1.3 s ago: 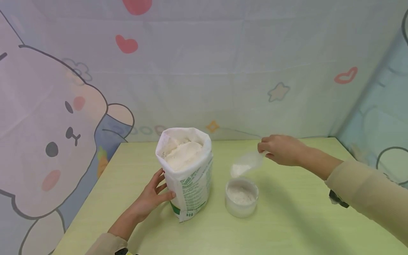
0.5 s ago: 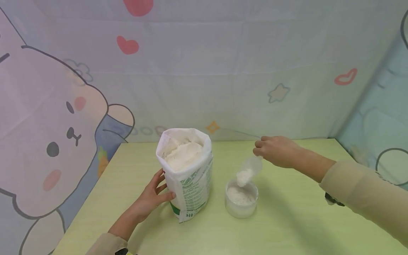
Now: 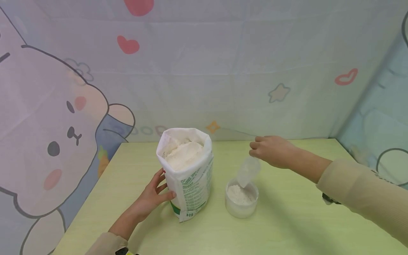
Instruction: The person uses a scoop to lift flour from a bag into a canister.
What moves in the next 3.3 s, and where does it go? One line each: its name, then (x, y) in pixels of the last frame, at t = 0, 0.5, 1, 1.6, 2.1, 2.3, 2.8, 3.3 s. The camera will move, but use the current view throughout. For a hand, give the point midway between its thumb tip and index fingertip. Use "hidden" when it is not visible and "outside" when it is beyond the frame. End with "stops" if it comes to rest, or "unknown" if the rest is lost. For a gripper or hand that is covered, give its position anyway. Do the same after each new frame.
translucent plastic scoop: (249, 170) (248, 170) (248, 172) (251, 172) (249, 170) (246, 166) (242, 146) hidden
right hand: (256, 153) (255, 153) (254, 155) (262, 158) (261, 162) (259, 158) (257, 141) unknown

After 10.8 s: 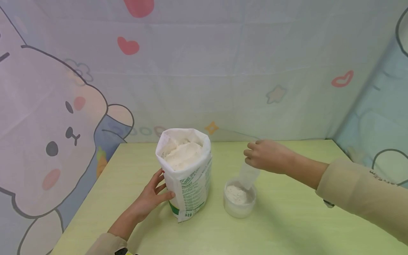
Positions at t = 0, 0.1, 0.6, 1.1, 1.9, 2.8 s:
translucent plastic scoop: (249, 174) (248, 174) (250, 171) (249, 169) (244, 153) hidden
right hand: (254, 156) (255, 155) (260, 154) (261, 160) (258, 149) unknown

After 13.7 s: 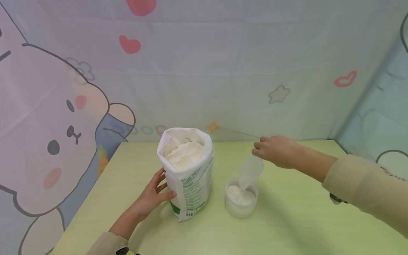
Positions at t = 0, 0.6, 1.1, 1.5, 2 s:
translucent plastic scoop: (251, 171) (251, 173) (248, 158) (242, 138) hidden
right hand: (260, 153) (264, 162) (262, 151) (258, 134) unknown

